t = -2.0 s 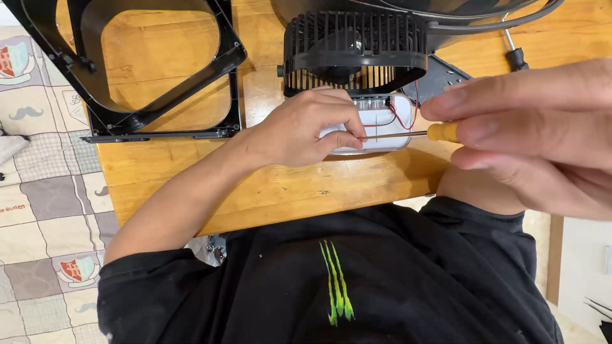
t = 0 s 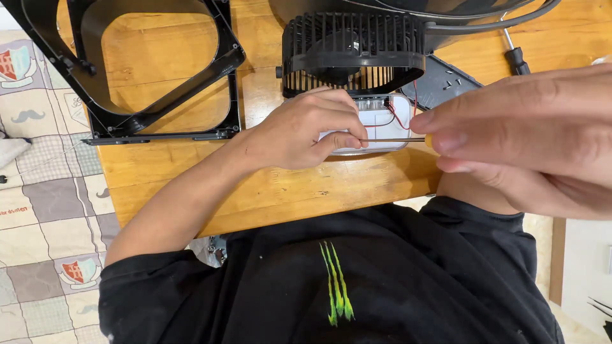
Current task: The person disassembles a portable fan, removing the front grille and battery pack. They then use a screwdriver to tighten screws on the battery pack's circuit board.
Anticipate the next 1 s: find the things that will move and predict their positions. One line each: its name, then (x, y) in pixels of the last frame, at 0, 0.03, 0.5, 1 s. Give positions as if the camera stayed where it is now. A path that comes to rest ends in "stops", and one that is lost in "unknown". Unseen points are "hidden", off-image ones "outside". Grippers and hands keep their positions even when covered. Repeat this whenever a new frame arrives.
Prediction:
yellow-handled screwdriver: (419, 140) (419, 140) (535, 100) (590, 82)

